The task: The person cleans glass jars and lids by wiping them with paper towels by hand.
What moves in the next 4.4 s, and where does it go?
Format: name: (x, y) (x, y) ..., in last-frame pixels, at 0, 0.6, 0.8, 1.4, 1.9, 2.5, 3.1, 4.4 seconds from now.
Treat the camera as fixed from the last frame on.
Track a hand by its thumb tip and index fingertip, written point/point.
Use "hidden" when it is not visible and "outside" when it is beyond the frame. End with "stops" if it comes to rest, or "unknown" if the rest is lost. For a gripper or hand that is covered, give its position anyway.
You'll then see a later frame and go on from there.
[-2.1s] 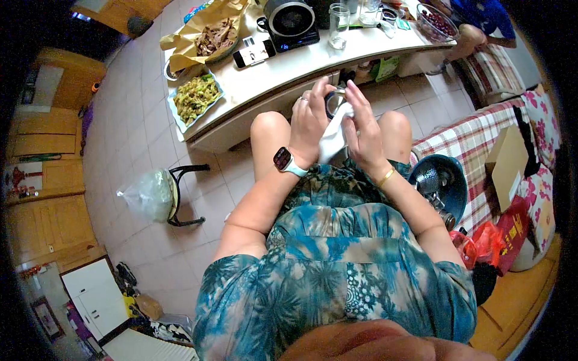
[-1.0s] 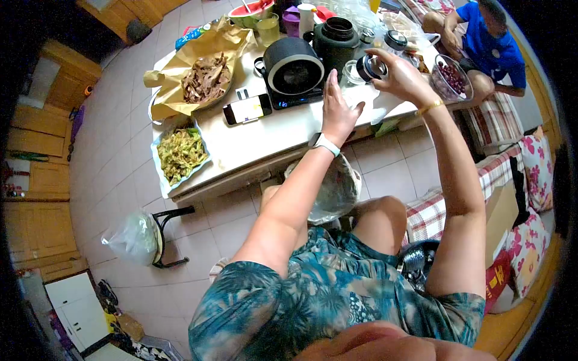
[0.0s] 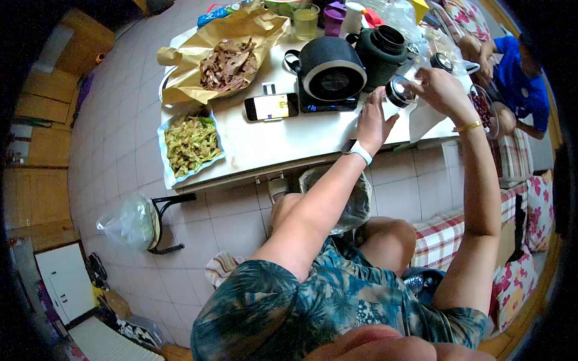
round silver and black jar lid: (400, 91) (392, 92) (394, 92) (394, 92) (395, 90) (395, 90) (402, 91) (438, 83)
clear glass jar: (388, 101) (389, 103) (389, 103) (389, 102) (387, 101) (388, 102) (391, 104) (424, 99)
white paper towel: (423, 120) (422, 132) (422, 130) (419, 128) (415, 128) (420, 130) (395, 131) (415, 126)
left hand: (397, 118)/(383, 87) (396, 118)/(381, 91) (396, 117)/(381, 90) (396, 117)/(380, 90) (396, 116)/(380, 87) (396, 117)/(382, 90) (383, 108)/(385, 89) (411, 142)/(404, 116)
right hand: (411, 88)/(418, 73) (411, 103)/(389, 76) (417, 104)/(393, 76) (408, 107)/(395, 73) (402, 106)/(392, 73) (402, 105)/(401, 76) (390, 99)/(407, 81) (425, 101)/(439, 89)

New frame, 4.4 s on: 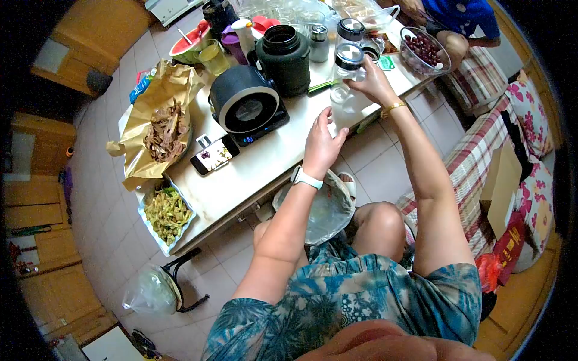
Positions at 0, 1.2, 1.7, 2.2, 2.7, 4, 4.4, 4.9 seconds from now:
round silver and black jar lid: (349, 56) (395, 30) (392, 24) (392, 24) (392, 24) hidden hidden hidden
clear glass jar: (344, 79) (389, 49) (382, 45) stops
white paper towel: (350, 109) (389, 66) (388, 63) (323, 69) (322, 62) (343, 234) (354, 196) (355, 198)
left hand: (348, 130)/(329, 108) (348, 129)/(337, 113) (349, 128)/(337, 111) (346, 128)/(335, 110) (340, 128)/(330, 110) (280, 204)/(262, 194) (306, 218)/(277, 200) (326, 221)/(300, 197)
right hand: (346, 80)/(357, 58) (385, 47)/(402, 35) (389, 39)/(408, 32) (314, 40)/(302, 27) (308, 33)/(306, 31) (341, 214)/(341, 203) (366, 193)/(365, 179) (365, 197)/(365, 182)

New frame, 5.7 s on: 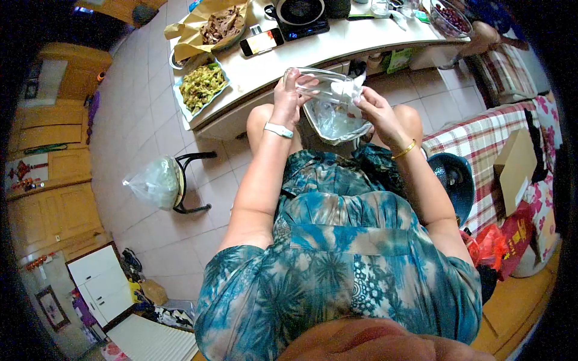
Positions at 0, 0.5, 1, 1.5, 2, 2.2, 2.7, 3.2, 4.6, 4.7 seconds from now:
white paper towel: (348, 89) (335, 112) (342, 109) (390, 66) (341, 72) (319, 85) (348, 74) (371, 77) (339, 50) (341, 17)
clear glass jar: (323, 86) (331, 101) (331, 97) (310, 79) (330, 92) (313, 87) (320, 89) (330, 83) (306, 44) (311, 41)
left hand: (294, 67)/(301, 74) (304, 75)/(315, 82) (304, 72)/(315, 76) (274, 63)/(284, 70) (309, 75)/(310, 76) (300, 74)/(299, 75) (297, 76)/(295, 74) (287, 80)/(313, 84) (295, 43)/(310, 42) (302, 40)/(315, 39)
right hand: (359, 95)/(352, 87) (347, 137)/(337, 121) (360, 120)/(347, 104) (400, 98)/(396, 78) (347, 76)/(338, 78) (334, 110)/(315, 94) (357, 79)/(341, 67) (379, 68)/(360, 56) (354, 46)/(345, 41) (345, 11)/(341, 12)

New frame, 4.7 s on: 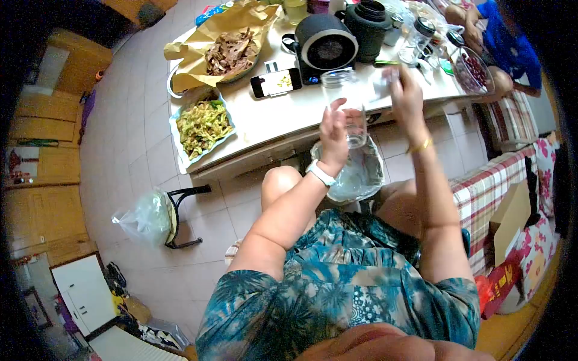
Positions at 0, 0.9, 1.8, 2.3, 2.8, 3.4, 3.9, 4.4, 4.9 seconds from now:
white paper towel: (384, 81) (347, 33) (352, 106) (367, 101) (381, 96) (377, 96) (356, 134) (367, 110) (384, 100)
clear glass jar: (345, 107) (351, 107) (348, 103) (349, 104) (377, 124) (362, 112) (354, 105) (333, 94) (344, 99)
left hand: (338, 109)/(347, 101) (347, 116)/(350, 97) (338, 106)/(351, 100) (343, 107)/(352, 97) (373, 123)/(377, 124) (347, 104)/(370, 109) (362, 126)/(342, 87) (331, 109)/(344, 90) (362, 115)/(349, 95)
right hand: (391, 75)/(386, 73) (323, 30)/(316, 17) (353, 125)/(341, 106) (352, 120)/(338, 103) (389, 98)/(380, 84) (382, 105)/(380, 87) (362, 117)/(349, 121) (373, 108)/(362, 103) (397, 100)/(392, 93)

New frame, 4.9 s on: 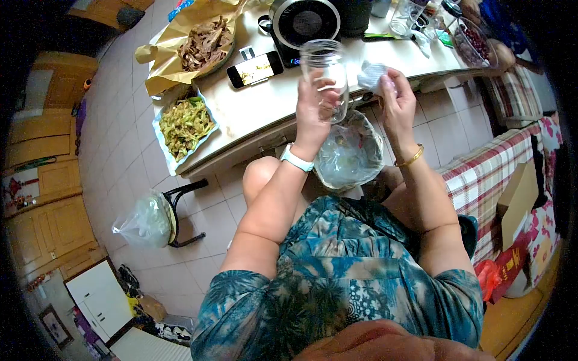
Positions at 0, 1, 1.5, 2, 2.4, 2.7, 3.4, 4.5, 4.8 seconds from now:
white paper towel: (373, 78) (365, 94) (339, 120) (325, 104) (331, 89) (343, 88) (368, 85) (385, 94) (362, 103)
clear glass jar: (325, 80) (336, 87) (336, 112) (331, 115) (340, 112) (341, 103) (353, 109) (324, 90) (311, 85)
left hand: (346, 97)/(332, 75) (351, 108)/(314, 67) (349, 118)/(339, 95) (341, 112)/(337, 100) (353, 124)/(344, 97) (354, 118)/(335, 88) (362, 124)/(345, 89) (288, 78)/(311, 79) (278, 77)/(300, 78)
right hand: (388, 76)/(382, 69) (385, 73)/(374, 83) (346, 109)/(338, 92) (334, 112)/(324, 105) (348, 106)/(334, 96) (358, 103)/(344, 91) (366, 85)/(363, 78) (379, 81)/(379, 79) (361, 103)/(355, 88)

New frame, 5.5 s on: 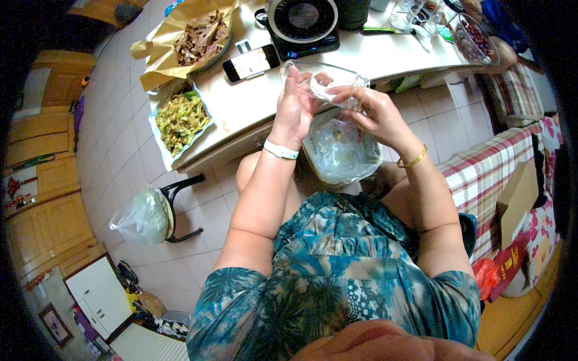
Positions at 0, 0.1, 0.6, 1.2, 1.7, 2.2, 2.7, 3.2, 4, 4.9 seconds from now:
white paper towel: (322, 91) (329, 87) (404, 74) (362, 89) (353, 46) (404, 59) (372, 72) (324, 81) (347, 67) (355, 101)
clear glass jar: (325, 85) (330, 79) (345, 79) (346, 82) (340, 77) (352, 70) (364, 88) (309, 63) (327, 70) (358, 75)
left hand: (289, 69)/(310, 71) (290, 68)/(308, 64) (321, 78)/(318, 76) (346, 96)/(319, 76) (350, 97)/(316, 73) (347, 94)/(317, 74) (377, 115)/(354, 83) (297, 83)/(328, 71) (335, 91)/(330, 63) (379, 111)/(345, 64)
right hand: (344, 113)/(337, 93) (353, 101)/(346, 87) (402, 71)/(397, 62) (364, 89)/(347, 72) (371, 75)/(361, 52) (425, 58)/(413, 49) (400, 66)/(379, 53) (330, 116)/(317, 91) (358, 70)/(347, 53) (361, 79)/(343, 84)

